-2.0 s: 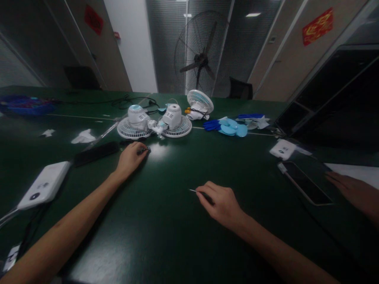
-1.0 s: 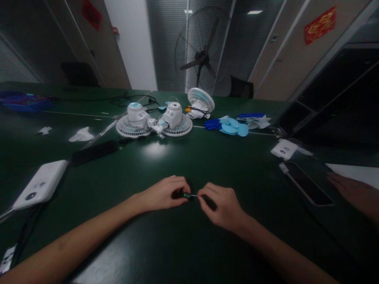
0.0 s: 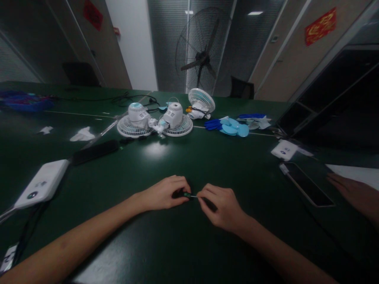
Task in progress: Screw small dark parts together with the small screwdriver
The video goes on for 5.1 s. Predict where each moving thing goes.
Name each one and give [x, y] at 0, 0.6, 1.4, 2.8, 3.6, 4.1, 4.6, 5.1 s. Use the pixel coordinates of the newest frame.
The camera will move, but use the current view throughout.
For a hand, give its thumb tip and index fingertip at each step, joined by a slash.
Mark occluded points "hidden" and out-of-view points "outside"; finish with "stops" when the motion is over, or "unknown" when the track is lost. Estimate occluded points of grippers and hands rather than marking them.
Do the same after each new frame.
small black-handled screwdriver: [204, 200] [205, 199] [204, 198] [200, 196] [200, 196] [199, 198] [197, 199] [207, 190]
left hand: [188, 201]/[190, 197] [186, 201]/[188, 198] [186, 200]/[187, 197] [186, 200]/[187, 197] [186, 200]/[187, 196] [187, 200]/[187, 196] [190, 206]/[188, 199] [190, 206]/[198, 190]
right hand: [202, 199]/[198, 200] [203, 199]/[200, 201] [202, 198]/[197, 197] [200, 197]/[194, 195] [199, 198]/[194, 195] [198, 199]/[193, 196] [196, 201]/[192, 197] [204, 189]/[200, 189]

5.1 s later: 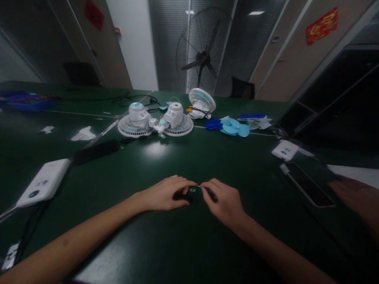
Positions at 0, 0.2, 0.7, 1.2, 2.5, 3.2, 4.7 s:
small dark part with green circuit board: [189, 193] [188, 195] [187, 192] [146, 151] stops
left hand: [190, 206]/[199, 189] [189, 206]/[197, 193] [187, 200]/[192, 196] [151, 154]/[152, 151] [142, 146]/[141, 148] [145, 148]/[144, 146] [148, 151]/[147, 151]

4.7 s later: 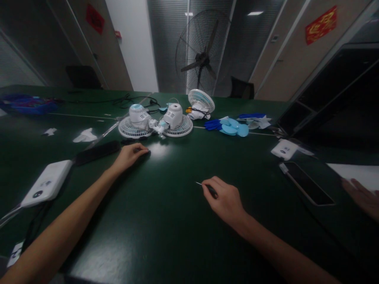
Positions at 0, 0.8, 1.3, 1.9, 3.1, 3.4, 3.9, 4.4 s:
small black-handled screwdriver: [208, 188] [208, 188] [208, 188] [207, 188] [208, 188] [208, 188] [207, 188] [203, 196]
small dark part with green circuit board: [146, 153] [147, 152] [147, 151] [148, 152] [148, 155] [149, 154] [150, 155] [184, 187]
left hand: [148, 152]/[147, 152] [148, 153]/[150, 152] [147, 153]/[150, 151] [150, 151]/[150, 150] [149, 152]/[152, 152] [148, 153]/[151, 151] [148, 153]/[154, 152] [183, 190]/[190, 186]
right hand: [206, 188]/[201, 187] [205, 189]/[201, 187] [205, 188]/[201, 187] [205, 188]/[200, 187] [205, 188]/[201, 187] [205, 188]/[200, 187] [205, 188]/[200, 187] [201, 196]/[196, 195]

